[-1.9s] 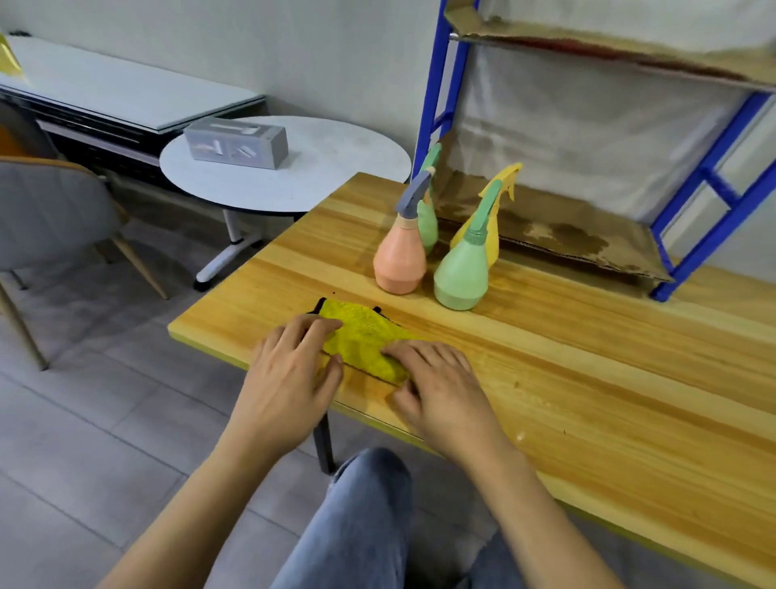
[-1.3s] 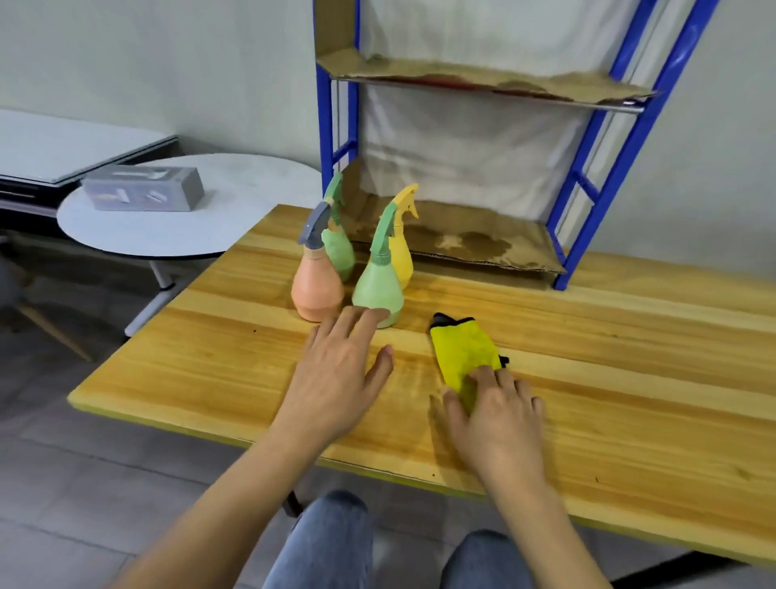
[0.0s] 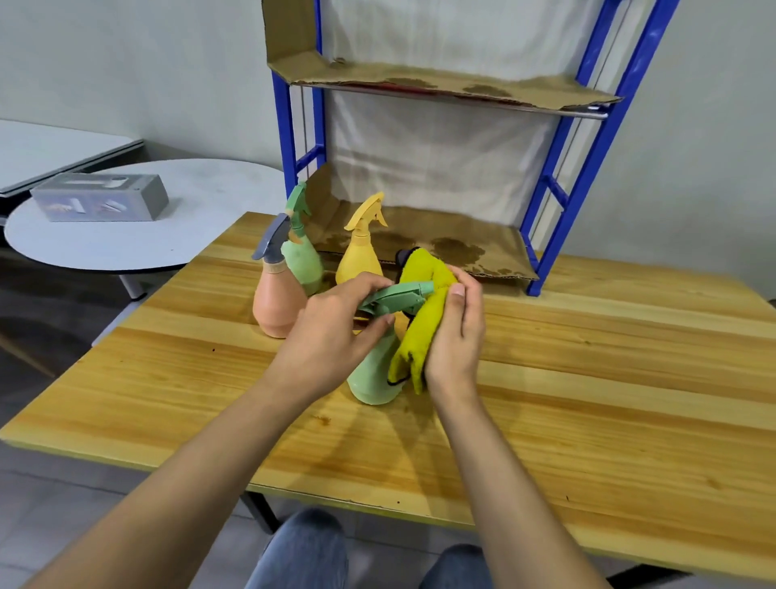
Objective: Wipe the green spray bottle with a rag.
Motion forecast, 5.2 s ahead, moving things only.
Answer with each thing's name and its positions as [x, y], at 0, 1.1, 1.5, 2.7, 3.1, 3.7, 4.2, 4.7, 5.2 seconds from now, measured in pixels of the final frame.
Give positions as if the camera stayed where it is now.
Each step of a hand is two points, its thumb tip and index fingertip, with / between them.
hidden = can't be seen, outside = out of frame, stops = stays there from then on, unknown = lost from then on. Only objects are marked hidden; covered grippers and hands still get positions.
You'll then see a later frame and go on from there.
yellow rag with black trim: [423, 313] [447, 328] [456, 344] [379, 299] [348, 336] [372, 321] [402, 298] [440, 327] [422, 317]
green spray bottle: [378, 352] [383, 363] [383, 364] [399, 360] [397, 370] [392, 367] [393, 357] [401, 360] [391, 358]
left hand: [386, 311]/[393, 286] [394, 321]/[399, 288] [394, 321]/[402, 289] [404, 393]/[379, 338] [403, 390]/[382, 354] [406, 390]/[380, 338] stops
right hand: [462, 285]/[451, 270] [496, 298]/[457, 294] [510, 285]/[486, 294] [351, 273]/[370, 255] [311, 274]/[343, 276] [353, 251]/[374, 267] [438, 233]/[429, 270] [482, 283]/[451, 301] [479, 272]/[449, 282]

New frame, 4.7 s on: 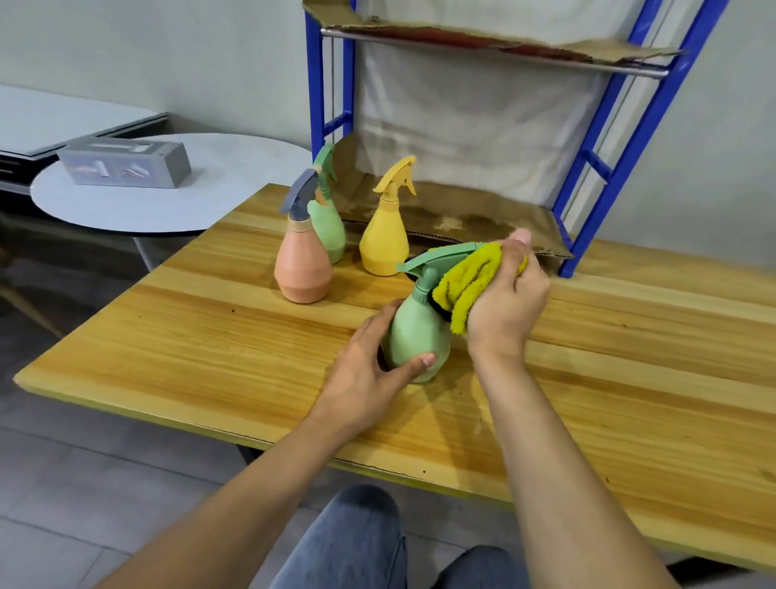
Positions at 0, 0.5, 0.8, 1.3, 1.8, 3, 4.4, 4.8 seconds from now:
yellow rag with black trim: [468, 282] [450, 269] [465, 229] [391, 226] [468, 237] [485, 337] [447, 341] [446, 342]
left hand: [428, 355]/[399, 296] [422, 353]/[397, 293] [424, 356]/[398, 295] [423, 358]/[395, 296] [424, 354]/[397, 296] [424, 288]/[420, 265] [426, 290]/[414, 271] [423, 289]/[411, 274]
right hand: [517, 235]/[481, 257] [516, 222]/[480, 234] [485, 160]/[473, 184] [400, 128]/[416, 188] [522, 194]/[487, 214] [486, 327]/[493, 316] [438, 354]/[458, 316] [438, 370]/[459, 323]

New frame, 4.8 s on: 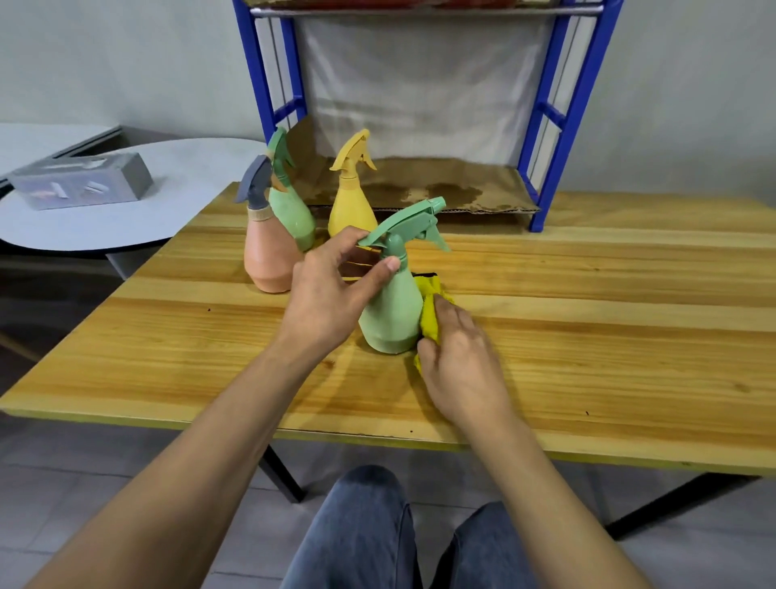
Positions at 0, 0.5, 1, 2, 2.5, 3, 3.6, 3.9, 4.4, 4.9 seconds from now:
yellow rag with black trim: [429, 310] [452, 301] [418, 308] [417, 308] [426, 338] [420, 337] [409, 307] [418, 299] [415, 297] [411, 302]
green spray bottle: [393, 295] [387, 296] [381, 295] [385, 296] [388, 297] [381, 297] [377, 298] [382, 300] stops
left hand: [395, 260]/[383, 247] [392, 266]/[376, 239] [379, 275]/[376, 243] [385, 275]/[381, 240] [387, 274]/[370, 248] [376, 281]/[376, 255] [374, 286]/[372, 255] [381, 289]/[378, 257] [388, 289]/[385, 255] [387, 288]/[379, 255]
right hand: [424, 337]/[440, 289] [466, 304]/[464, 282] [403, 343]/[428, 288] [411, 317]/[429, 272] [413, 341]/[435, 295] [410, 345]/[437, 298] [408, 316]/[413, 270] [415, 292]/[421, 252] [415, 297]/[424, 254] [410, 304]/[423, 259]

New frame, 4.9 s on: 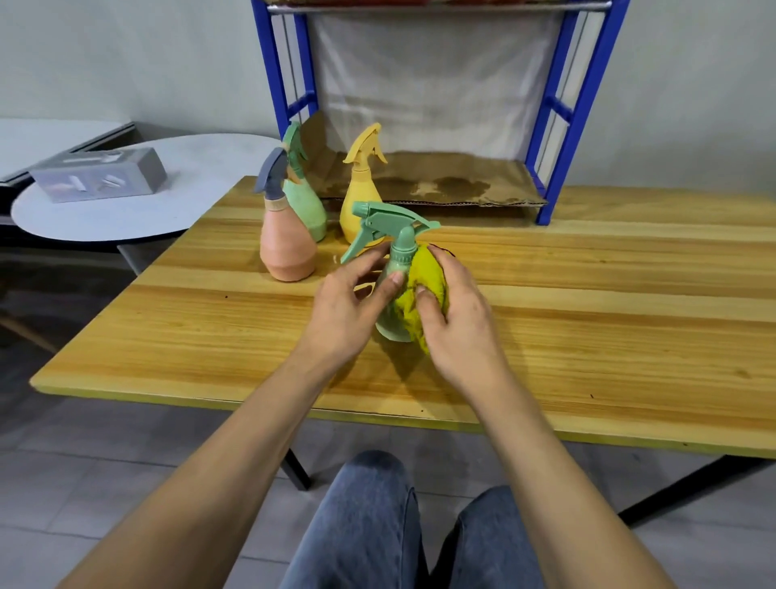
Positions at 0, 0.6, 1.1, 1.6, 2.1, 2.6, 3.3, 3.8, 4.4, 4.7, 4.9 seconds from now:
yellow rag with black trim: [422, 288] [454, 317] [409, 268] [420, 291] [422, 290] [454, 274] [453, 301] [441, 282] [451, 298] [450, 290] [451, 286]
left hand: [400, 275]/[392, 243] [420, 273]/[389, 249] [383, 280]/[393, 245] [392, 273]/[388, 240] [391, 275]/[384, 240] [403, 296]/[390, 252] [420, 301]/[381, 257] [388, 325]/[390, 267] [408, 286]/[380, 262] [391, 303]/[384, 266] [409, 305]/[395, 269]
right hand: [422, 290]/[434, 247] [460, 309]/[472, 286] [405, 263]/[418, 213] [420, 273]/[430, 232] [423, 283]/[428, 247] [439, 311]/[439, 265] [432, 344]/[446, 302] [441, 317]/[438, 286] [442, 337]/[444, 305] [447, 321]/[446, 291] [445, 320]/[449, 288]

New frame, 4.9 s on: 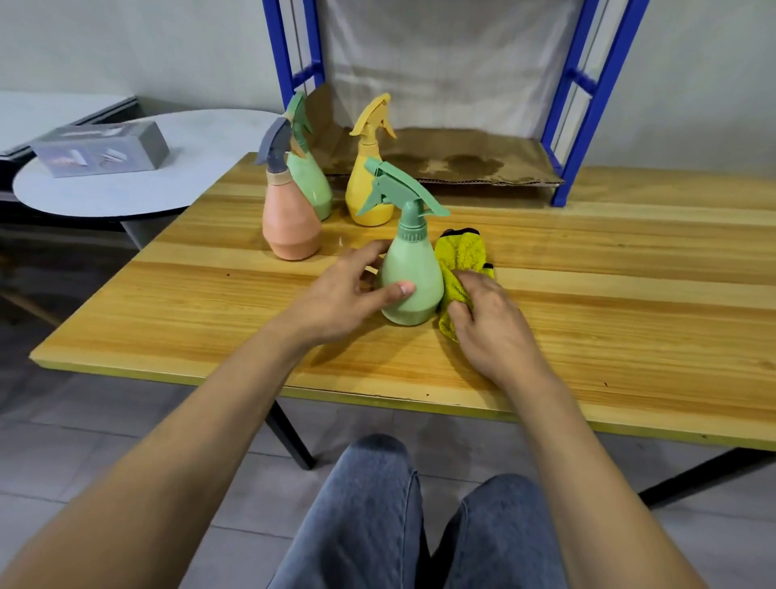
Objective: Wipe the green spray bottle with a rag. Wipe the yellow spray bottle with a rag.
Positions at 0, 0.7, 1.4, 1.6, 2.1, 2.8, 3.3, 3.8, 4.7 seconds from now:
yellow rag with black trim: [460, 267] [460, 271] [495, 271] [513, 210] [472, 237] [548, 287] [570, 277] [569, 275] [485, 269]
green spray bottle: [411, 267] [407, 279] [396, 251] [400, 251] [409, 254] [478, 251] [574, 186] [592, 169] [557, 152]
yellow spray bottle: [365, 182] [365, 182] [365, 182] [365, 182] [365, 182] [365, 182] [365, 182] [365, 182] [387, 197]
left hand: [415, 285]/[401, 248] [404, 299]/[386, 240] [409, 258]/[384, 222] [416, 266]/[397, 223] [427, 270]/[398, 227] [431, 294]/[412, 232] [530, 233]/[507, 189] [540, 216]/[521, 176] [389, 135]/[389, 121]
right hand: [453, 302]/[458, 269] [455, 309]/[456, 275] [527, 273]/[509, 257] [507, 218]/[510, 190] [461, 242]/[482, 217] [510, 299]/[544, 255] [536, 288]/[568, 256] [539, 295]/[566, 265] [464, 291]/[480, 255]

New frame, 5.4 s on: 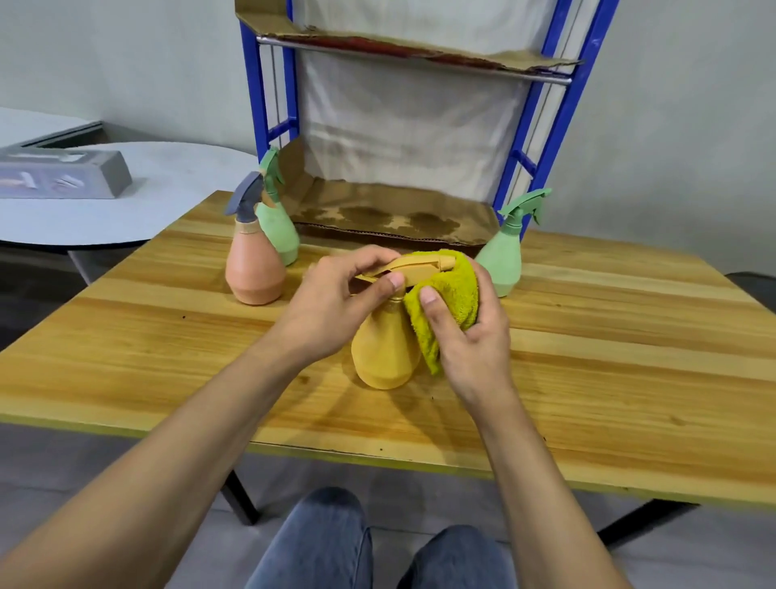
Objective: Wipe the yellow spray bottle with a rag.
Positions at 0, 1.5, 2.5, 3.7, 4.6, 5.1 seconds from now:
yellow rag with black trim: [445, 300] [427, 277] [371, 243] [461, 269] [467, 355] [425, 295]
yellow spray bottle: [387, 334] [395, 332] [393, 333] [394, 333] [392, 313] [384, 315]
left hand: [398, 276]/[404, 267] [405, 366]/[382, 301] [404, 364]/[378, 299] [408, 367]/[380, 298] [411, 346]/[373, 287] [398, 272]/[399, 255]
right hand: [429, 288]/[446, 259] [408, 275]/[418, 238] [346, 200]/[378, 209] [488, 225]/[458, 239] [455, 384]/[477, 338] [422, 294]/[439, 262]

